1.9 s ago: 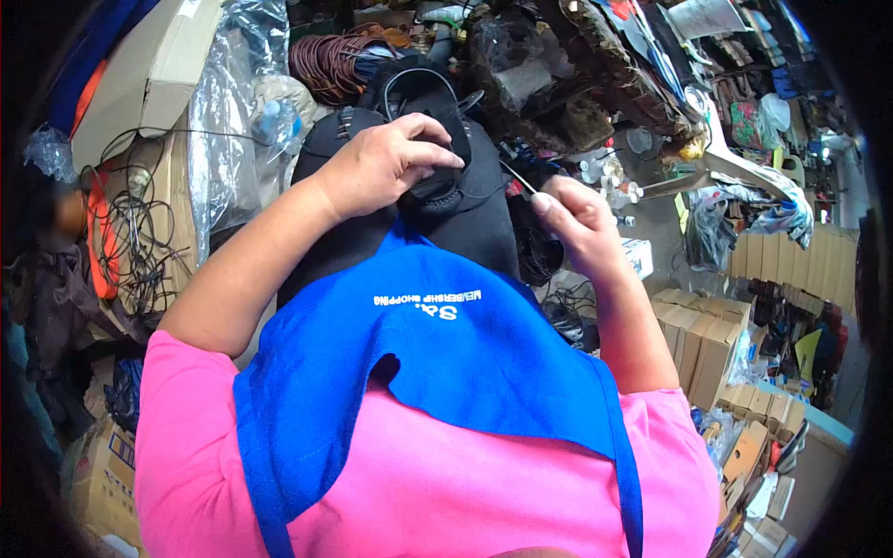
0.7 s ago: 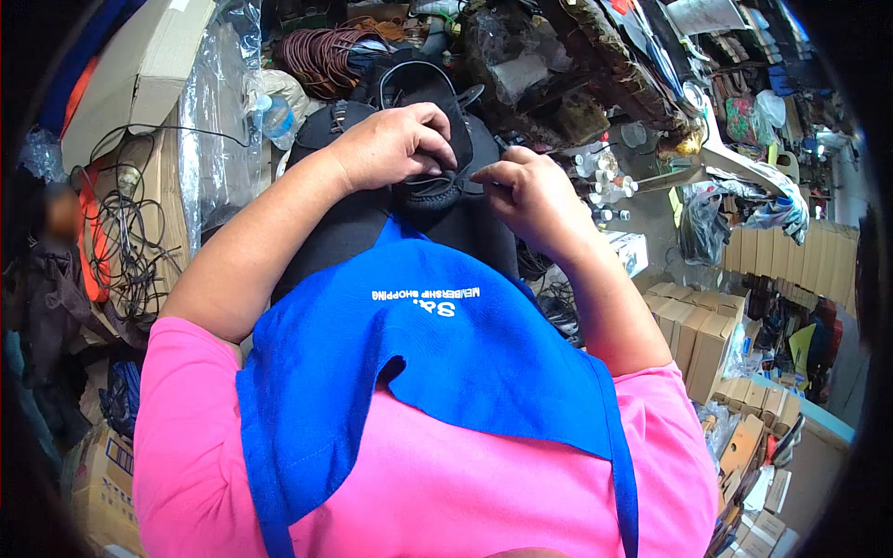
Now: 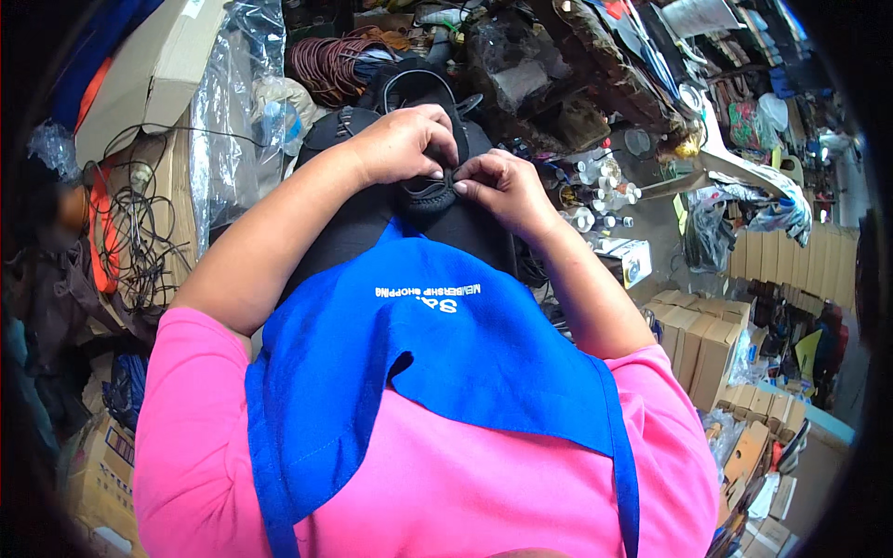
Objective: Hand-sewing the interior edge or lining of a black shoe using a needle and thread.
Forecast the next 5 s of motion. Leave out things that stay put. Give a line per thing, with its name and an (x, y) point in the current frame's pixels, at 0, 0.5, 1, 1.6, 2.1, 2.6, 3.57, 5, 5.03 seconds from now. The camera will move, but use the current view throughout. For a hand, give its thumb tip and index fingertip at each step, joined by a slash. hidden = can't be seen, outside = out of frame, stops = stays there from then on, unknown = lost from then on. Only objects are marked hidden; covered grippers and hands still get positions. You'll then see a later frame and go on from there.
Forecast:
metal sewing needle: (451, 179) (441, 178) (446, 180) (450, 181) (449, 181) (442, 180) (432, 177) hidden hidden
metal sewing needle: hidden (407, 196) (438, 178) (440, 179) (443, 179) (461, 187) (472, 178) (544, 187) (553, 184)
black thread: (426, 190) (422, 186) (425, 193) (428, 191) (431, 191) (432, 192) (476, 194) (419, 176) (420, 175)
left hand: (430, 172)/(450, 157) (370, 198)/(393, 186) (405, 179)/(422, 171) (403, 180)/(423, 176) (414, 184)/(427, 177) (415, 186)/(423, 177) (414, 177)/(417, 171) (219, 177)/(223, 171) (205, 175)/(204, 175)
right hand: (463, 192)/(460, 180) (478, 216)/(457, 188) (487, 195)/(463, 181) (483, 188)/(462, 179) (481, 197)/(462, 182) (475, 202)/(461, 181) (484, 183)/(489, 182) (561, 192)/(560, 190) (566, 189)/(566, 188)

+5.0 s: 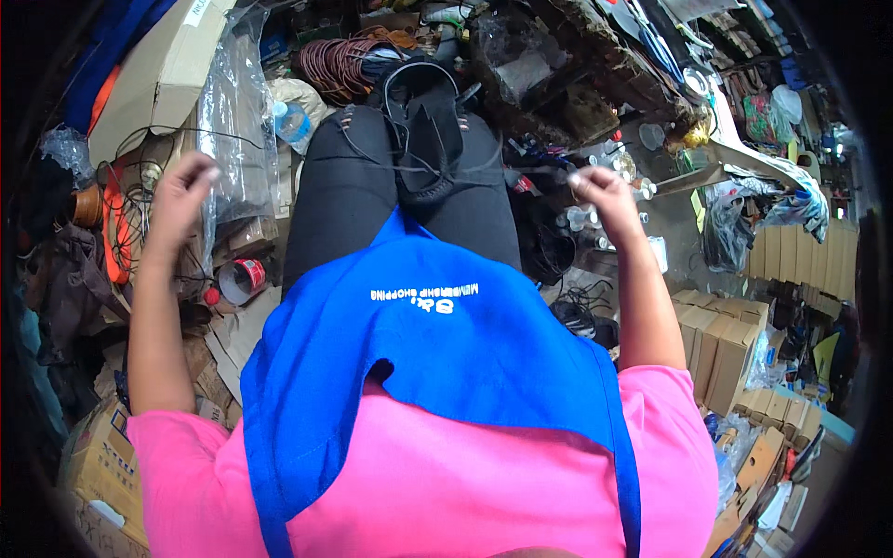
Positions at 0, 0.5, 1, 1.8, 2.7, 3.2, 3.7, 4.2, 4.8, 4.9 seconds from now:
metal sewing needle: (558, 177) (504, 198) (483, 187) (453, 171) hidden hidden hidden hidden hidden hidden
black thread: (419, 169) (414, 175) (418, 170) (439, 179) (446, 172) (451, 167) (403, 139) (418, 162) (436, 167) (436, 167)
left hand: (214, 173)/(213, 172) (274, 208)/(273, 194) (55, 182)/(55, 169) (441, 171)/(448, 163) (427, 175)/(444, 162) (413, 172)/(424, 128) (368, 88)/(398, 105) (347, 84)/(357, 118) (314, 110)/(327, 78) (395, 130)/(412, 108)
right hand: (571, 182)/(572, 181) (518, 196)/(511, 198) (627, 263)/(626, 256) (470, 181)/(463, 168) (469, 180)/(462, 178) (478, 145)/(472, 155) (473, 162)/(476, 138) (544, 119)/(532, 149) (573, 164)/(572, 148) (508, 153)/(508, 139)

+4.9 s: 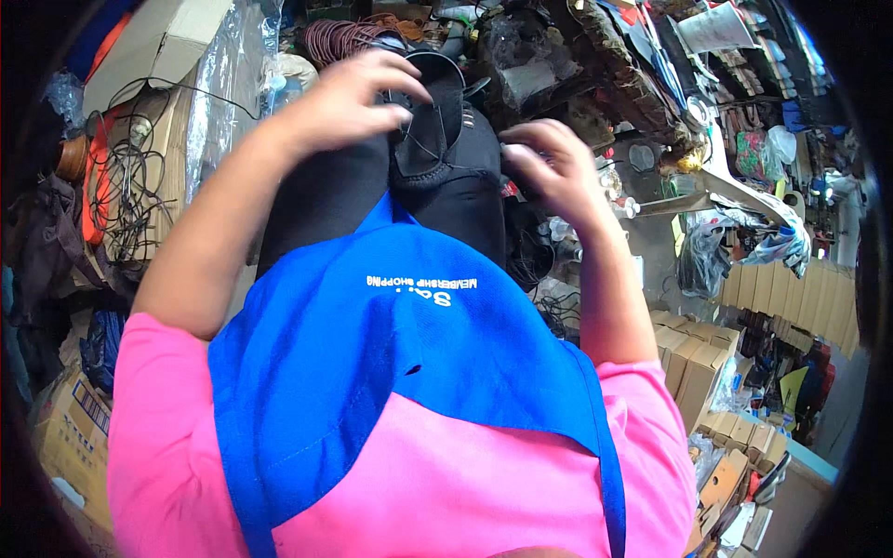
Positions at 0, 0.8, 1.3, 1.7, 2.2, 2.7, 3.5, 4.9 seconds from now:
metal sewing needle: hidden (470, 167) (461, 164) (464, 165) (467, 165) (452, 166) (446, 164) (447, 160)
black thread: (438, 160) (451, 175) (440, 171) (437, 169) (472, 179) (428, 176) stops
left hand: (398, 115)/(418, 95) (445, 153)/(446, 142) (443, 154)/(452, 151) (442, 157)/(451, 152) (439, 166)/(462, 161) (435, 155)/(452, 139) (397, 162)/(423, 154) (408, 167)/(427, 156)
right hand: (509, 153)/(511, 140) (492, 187)/(483, 171) (484, 181)/(472, 167) (476, 173)/(463, 159) (493, 182)/(474, 167) (467, 179)/(462, 166) (488, 183)/(463, 163) (479, 180)/(460, 164)

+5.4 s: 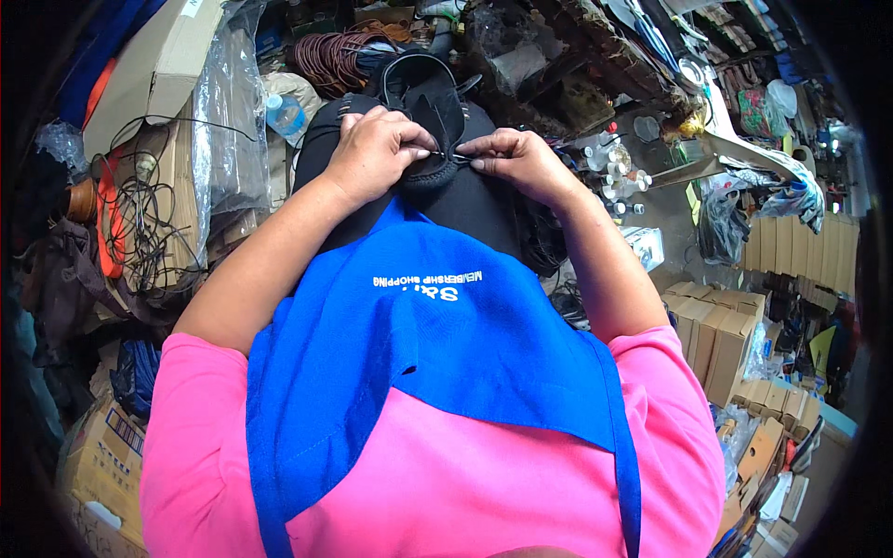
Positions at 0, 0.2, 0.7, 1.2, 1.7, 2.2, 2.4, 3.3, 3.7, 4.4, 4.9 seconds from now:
metal sewing needle: (462, 160) (463, 161) (459, 156) (469, 150) (499, 173) (497, 178) (520, 160) hidden hidden (619, 195) (501, 148)
black thread: (433, 170) (433, 168) (446, 160) (460, 159) (477, 162) (477, 164) (482, 168) (440, 156) (420, 151) (407, 145) (468, 157)
left hand: (418, 154)/(424, 147) (416, 159)/(423, 149) (428, 161)/(426, 148) (408, 155)/(408, 150) (424, 154)/(427, 147) (426, 157)/(432, 150) (430, 157)/(433, 151) (411, 158)/(419, 154) (281, 151)/(288, 145) (74, 196)/(72, 185) (404, 150)/(420, 123)
right hand: (474, 166)/(460, 148) (475, 171)/(463, 151) (464, 161)/(456, 149) (480, 152)/(487, 152) (508, 181)/(508, 178) (507, 181)/(508, 183) (527, 162)/(532, 157) (479, 161)/(466, 153) (556, 154)/(555, 150) (630, 208)/(630, 199) (521, 162)/(518, 147)

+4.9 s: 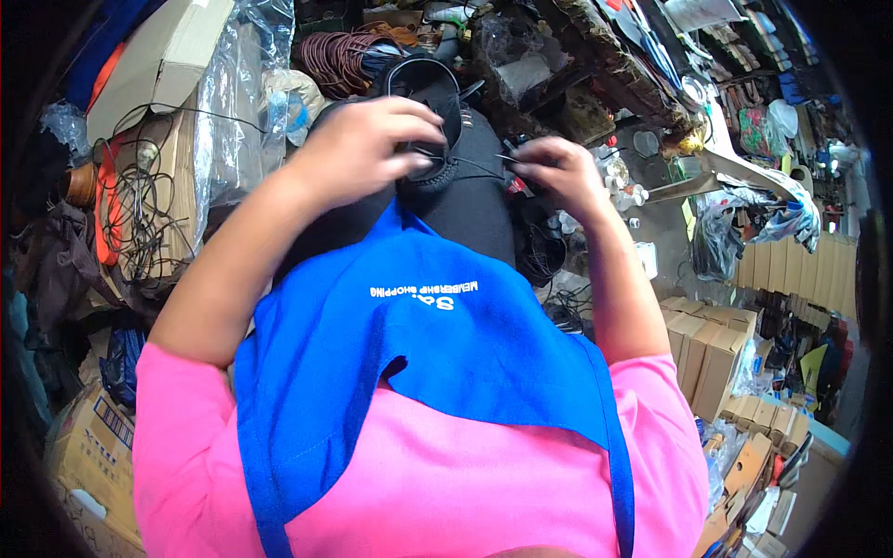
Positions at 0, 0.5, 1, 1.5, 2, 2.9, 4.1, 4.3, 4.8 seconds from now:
metal sewing needle: (505, 158) (461, 158) (459, 161) hidden hidden hidden hidden hidden hidden
black thread: (472, 165) (480, 170) (475, 172) hidden hidden (419, 152) (377, 157) (394, 156) (391, 164)
left hand: (410, 153)/(427, 128) (446, 154)/(451, 143) (446, 155)/(453, 148) (434, 165)/(457, 158) (435, 151)/(447, 123) (345, 75)/(330, 115) (368, 86)/(370, 75) (371, 87)/(373, 76) (390, 98)/(377, 84)
right hand: (524, 174)/(522, 159) (477, 161)/(474, 153) (474, 169)/(469, 157) (476, 171)/(474, 171) (467, 169)/(461, 160) (546, 122)/(544, 166) (445, 165)/(449, 149) (430, 163)/(438, 154) (440, 178)/(454, 175)

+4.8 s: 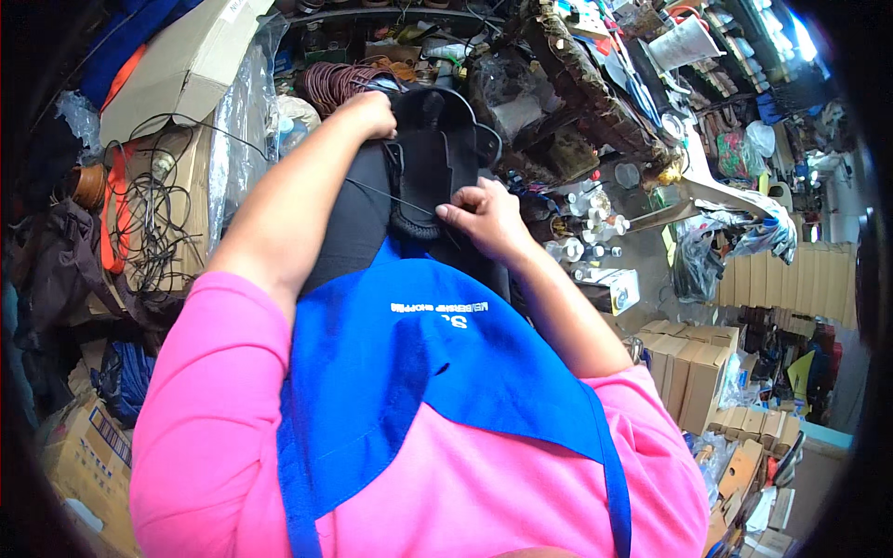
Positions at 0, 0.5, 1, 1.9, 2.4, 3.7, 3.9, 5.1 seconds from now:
metal sewing needle: (452, 239) hidden hidden (461, 195) (459, 197) (455, 193) (461, 197) (446, 194)
black thread: (393, 199) (413, 192) (434, 198) (447, 210) (445, 210) (439, 211) (433, 202) (426, 194)
left hand: (389, 135)/(377, 120) (438, 140)/(427, 116) (442, 187)/(448, 174) (447, 191)/(457, 189) (444, 192)/(456, 190) (446, 193)/(457, 191) (447, 200)/(464, 197) (391, 202)/(409, 195)
right hand: (440, 213)/(451, 211) (454, 195)/(471, 199) (456, 208)/(474, 207) (488, 217)/(478, 204) (486, 216)/(477, 205) (476, 213)/(470, 202) (481, 213)/(475, 205) (469, 233)/(454, 210)

